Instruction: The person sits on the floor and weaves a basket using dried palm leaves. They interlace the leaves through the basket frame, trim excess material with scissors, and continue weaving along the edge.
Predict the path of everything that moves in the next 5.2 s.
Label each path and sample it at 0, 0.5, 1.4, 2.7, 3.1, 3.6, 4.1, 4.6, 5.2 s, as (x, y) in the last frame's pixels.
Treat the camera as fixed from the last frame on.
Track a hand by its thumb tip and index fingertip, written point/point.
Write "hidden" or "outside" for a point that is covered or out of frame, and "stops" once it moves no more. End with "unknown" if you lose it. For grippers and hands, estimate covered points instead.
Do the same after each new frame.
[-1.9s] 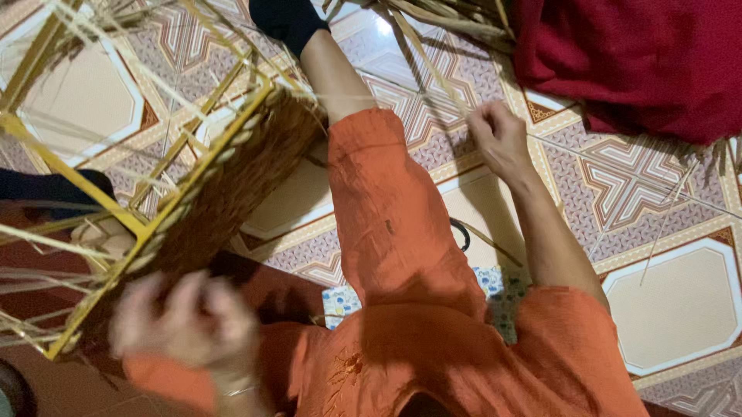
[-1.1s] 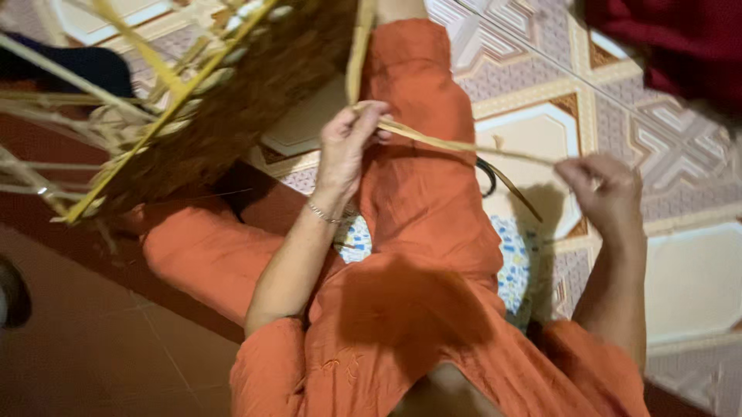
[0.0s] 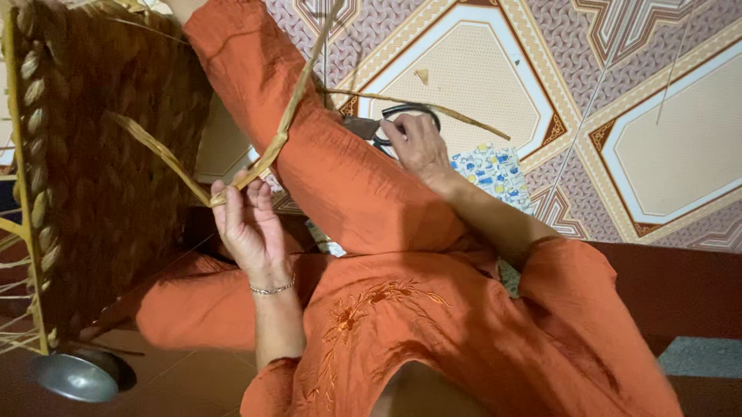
woven basket with yellow frame: (87, 174) (87, 174) (87, 174) (87, 174) (83, 134) (94, 67) (28, 150) (6, 179) (9, 205)
black-handled scissors: (388, 127) (443, 104) (401, 118) (266, 166) stops
long tan dried palm leaf strip: (257, 168) (254, 157) (296, 54) (203, 208) (271, 94) (228, 83) (108, 224) (86, 256) (104, 234)
wide pale dried palm leaf strip: hidden hidden hidden hidden hidden hidden hidden (95, 307) (163, 306)
left hand: (228, 193)/(221, 184) (255, 186)/(268, 188) (284, 69)/(292, 64) (239, 193)/(230, 179) (120, 304)/(98, 316) (118, 266)/(125, 269) (106, 272)/(96, 267) (95, 308)/(73, 298) (168, 319)/(167, 306)
right hand: (394, 150)/(385, 122) (466, 126)/(476, 89) (477, 147)/(416, 88) (200, 186)/(188, 179) outside outside (153, 224)/(144, 215) (123, 246)/(119, 237) (185, 272)/(188, 262)

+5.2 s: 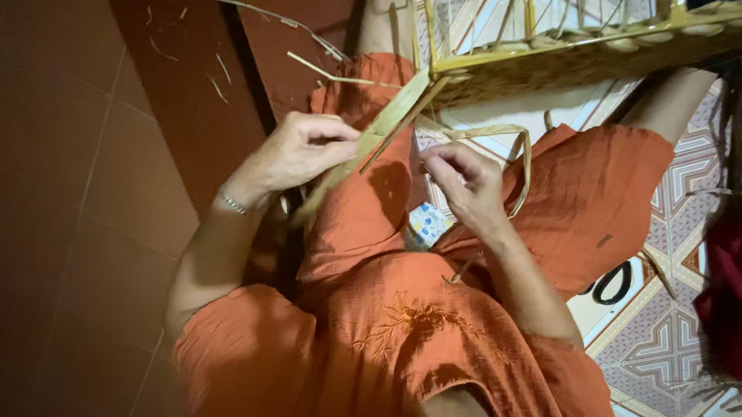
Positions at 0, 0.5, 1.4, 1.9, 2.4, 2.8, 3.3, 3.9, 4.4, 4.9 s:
wide pale dried palm leaf strip: (371, 137) (399, 138) (351, 99) (322, 104) (314, 83) (309, 108) (337, 123) (318, 125) (328, 133) (339, 133)
pale dried palm leaf strip: hidden hidden (456, 110) (513, 114) (501, 110) (430, 150) stops
left hand: (358, 147)/(364, 136) (390, 148)/(389, 143) (342, 95)/(347, 102) (293, 130)/(300, 149) (222, 119)/(221, 118) (152, 153)/(179, 136) outside outside outside outside
right hand: (427, 164)/(423, 155) (403, 153)/(407, 150) (484, 120)/(465, 133) (521, 158)/(505, 163) (563, 162)/(571, 166) (384, 133)/(373, 96) (355, 142)/(362, 139) (474, 94)/(471, 84) (464, 65)/(470, 81) (462, 64)/(475, 76)

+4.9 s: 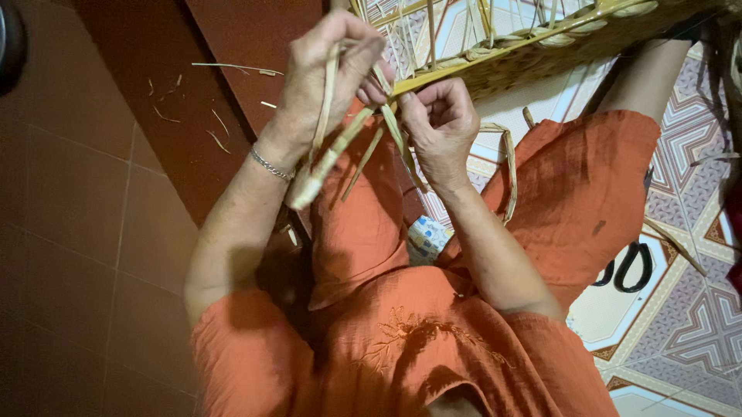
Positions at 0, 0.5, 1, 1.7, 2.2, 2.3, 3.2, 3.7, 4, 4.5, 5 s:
wide pale dried palm leaf strip: (304, 191) (319, 214) (284, 195) (297, 187) (288, 146) (392, 101) (425, 111) (444, 148) (489, 132) (440, 202) (388, 222)
left hand: (379, 41)/(381, 46) (376, 65)/(382, 54) (388, 79)/(384, 67) (389, 91)/(394, 81) (370, 84)/(374, 70) (364, 85)/(375, 67) (378, 113)/(362, 68) (381, 98)/(379, 82) (373, 104)/(369, 65) (373, 152)/(370, 162) (334, 96)/(349, 68)
right hand: (407, 95)/(422, 102) (407, 98)/(423, 99) (404, 99)/(422, 100) (400, 104)/(416, 100) (448, 143)/(455, 141) (475, 165)/(486, 157) (433, 121)/(444, 127) (477, 175)/(480, 180) (585, 189)/(582, 167) (448, 227)/(464, 240) (454, 127)/(439, 133)

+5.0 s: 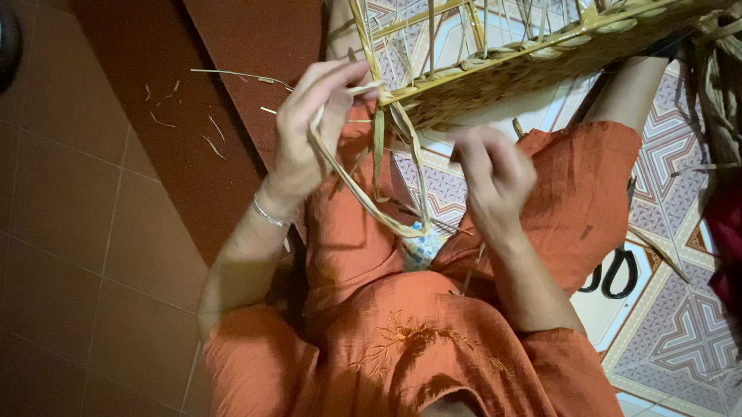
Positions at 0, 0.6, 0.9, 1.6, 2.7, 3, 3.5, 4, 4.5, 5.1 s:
wide pale dried palm leaf strip: (394, 226) (402, 227) (406, 226) (450, 115) (448, 127) (460, 135) (528, 168) (445, 166) (437, 139) (367, 188)
left hand: (347, 101)/(363, 75) (400, 93)/(407, 79) (405, 90)/(407, 79) (391, 93)/(412, 74) (402, 115)/(399, 93) (398, 110)/(397, 89) (387, 84)/(404, 72) (349, 97)/(322, 56) (377, 23)/(387, 20) (425, 95)/(416, 69)
right hand: (461, 137)/(446, 142) (414, 106)/(434, 110) (415, 107)/(432, 108) (551, 152)/(562, 154) (467, 147)/(469, 154) (507, 161)/(501, 160) (651, 220)/(609, 202) (444, 202)/(441, 212) (469, 107)/(468, 98) (434, 117)/(443, 115)

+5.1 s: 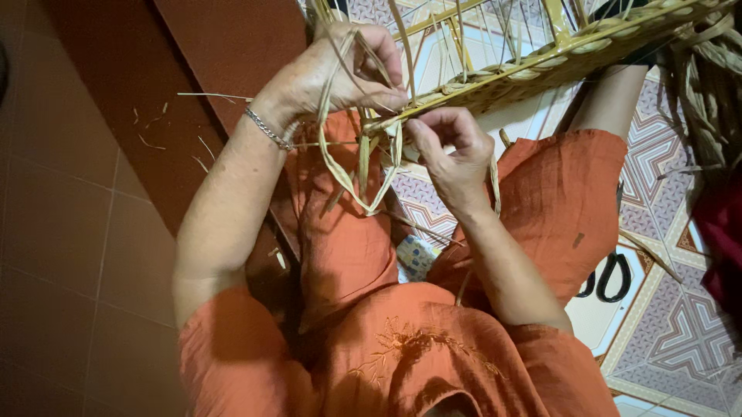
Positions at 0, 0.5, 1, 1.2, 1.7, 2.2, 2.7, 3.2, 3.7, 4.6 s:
wide pale dried palm leaf strip: (354, 197) (363, 197) (355, 203) (348, 200) (440, 120) (423, 113) (427, 110) (454, 138) (463, 182) (387, 167)
left hand: (405, 104)/(394, 79) (409, 105)/(399, 84) (401, 104)/(406, 100) (395, 102)/(403, 100) (365, 108)/(385, 103) (398, 121)/(387, 91) (390, 94)/(372, 104) (386, 82)/(390, 77) (387, 111)/(377, 81) (283, 101)/(323, 79)
right hand: (416, 124)/(424, 122) (412, 123)/(426, 123) (407, 122)/(417, 121) (404, 116)/(412, 125) (514, 143)/(528, 142) (441, 145)/(449, 111) (449, 115)/(476, 126) (503, 161)/(498, 149) (502, 229)/(477, 206) (463, 126)/(456, 120)

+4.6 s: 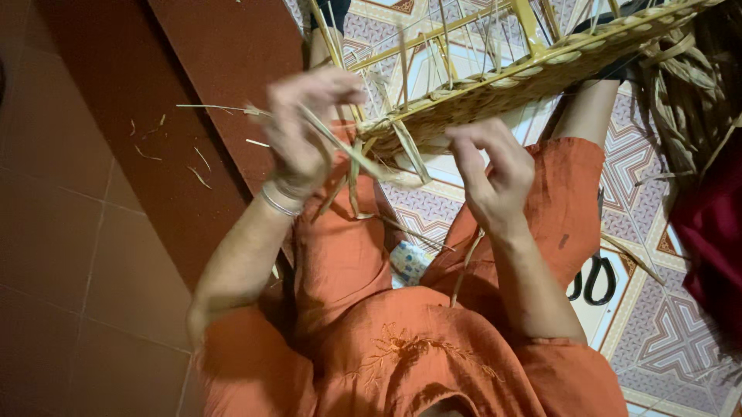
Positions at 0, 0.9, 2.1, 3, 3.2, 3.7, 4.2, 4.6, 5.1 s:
wide pale dried palm leaf strip: (388, 174) (404, 165) (446, 138) (446, 119) (451, 129) (481, 163) (444, 203) (437, 196) (457, 180)
left hand: (289, 111)/(327, 91) (413, 102)/(413, 91) (374, 112)/(401, 104) (404, 82)/(412, 90) (405, 82)/(413, 87) (361, 79)/(406, 25) (336, 18)/(407, 45) (393, 61)/(403, 52) (409, 96)/(393, 16)
right hand: (458, 135)/(452, 130) (424, 119)/(435, 127) (477, 165)/(490, 147) (464, 125)/(480, 135) (477, 143)/(482, 147) (565, 185)/(551, 166) (458, 206)/(434, 187) (446, 211)/(429, 198) (478, 201)/(483, 210)

